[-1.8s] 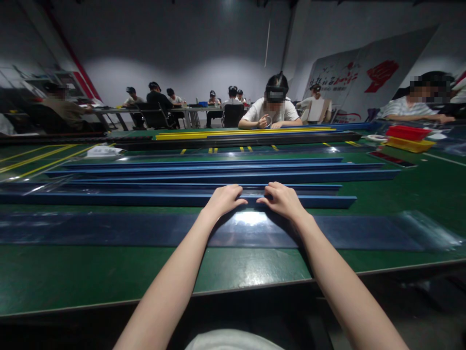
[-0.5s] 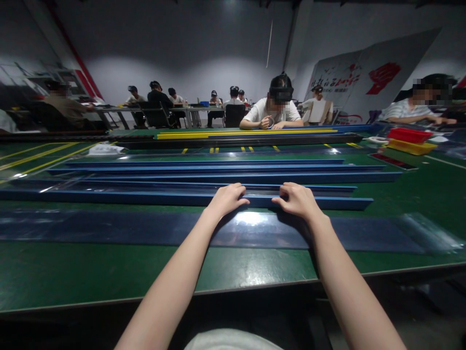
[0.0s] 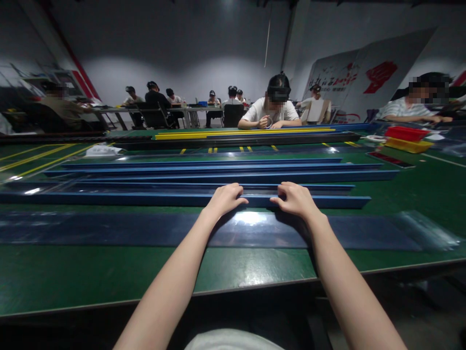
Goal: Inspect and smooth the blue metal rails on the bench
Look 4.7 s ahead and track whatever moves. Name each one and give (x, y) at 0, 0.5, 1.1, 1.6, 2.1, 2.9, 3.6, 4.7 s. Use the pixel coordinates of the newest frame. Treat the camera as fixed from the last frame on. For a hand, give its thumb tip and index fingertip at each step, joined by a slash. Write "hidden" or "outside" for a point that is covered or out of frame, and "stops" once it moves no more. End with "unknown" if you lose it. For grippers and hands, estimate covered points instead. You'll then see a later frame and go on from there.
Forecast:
long blue metal channel rail: (180, 195) (182, 195) (181, 195) (182, 195) (181, 195) (193, 196) (194, 196) (203, 195)
right hand: (272, 198)/(280, 200) (272, 198)/(281, 199) (271, 198)/(280, 199) (267, 198)/(276, 200) (260, 198)/(268, 200) (273, 197)/(281, 199) (262, 199)/(268, 199) (273, 197)/(279, 199)

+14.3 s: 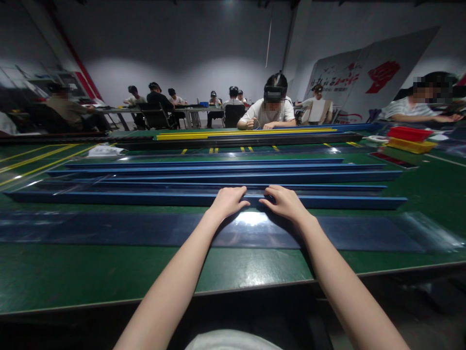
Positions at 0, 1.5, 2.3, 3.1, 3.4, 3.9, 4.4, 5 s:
long blue metal channel rail: (210, 195) (209, 195) (211, 196) (219, 196) stops
right hand: (261, 200)/(264, 199) (261, 200)/(264, 199) (266, 198)/(271, 202) (274, 198)/(279, 202) (274, 198)/(279, 201) (274, 198)/(279, 201) (267, 199)/(273, 200) (263, 199)/(268, 203)

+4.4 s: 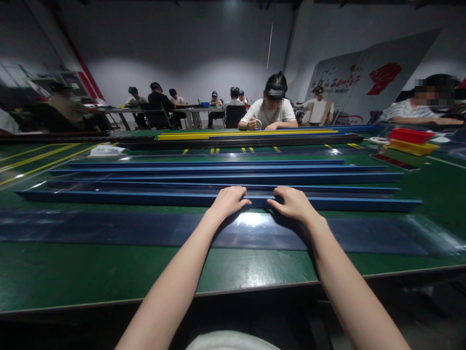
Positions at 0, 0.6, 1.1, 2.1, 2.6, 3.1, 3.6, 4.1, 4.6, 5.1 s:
long blue metal channel rail: (221, 195) (222, 195) (223, 196) (230, 196) stops

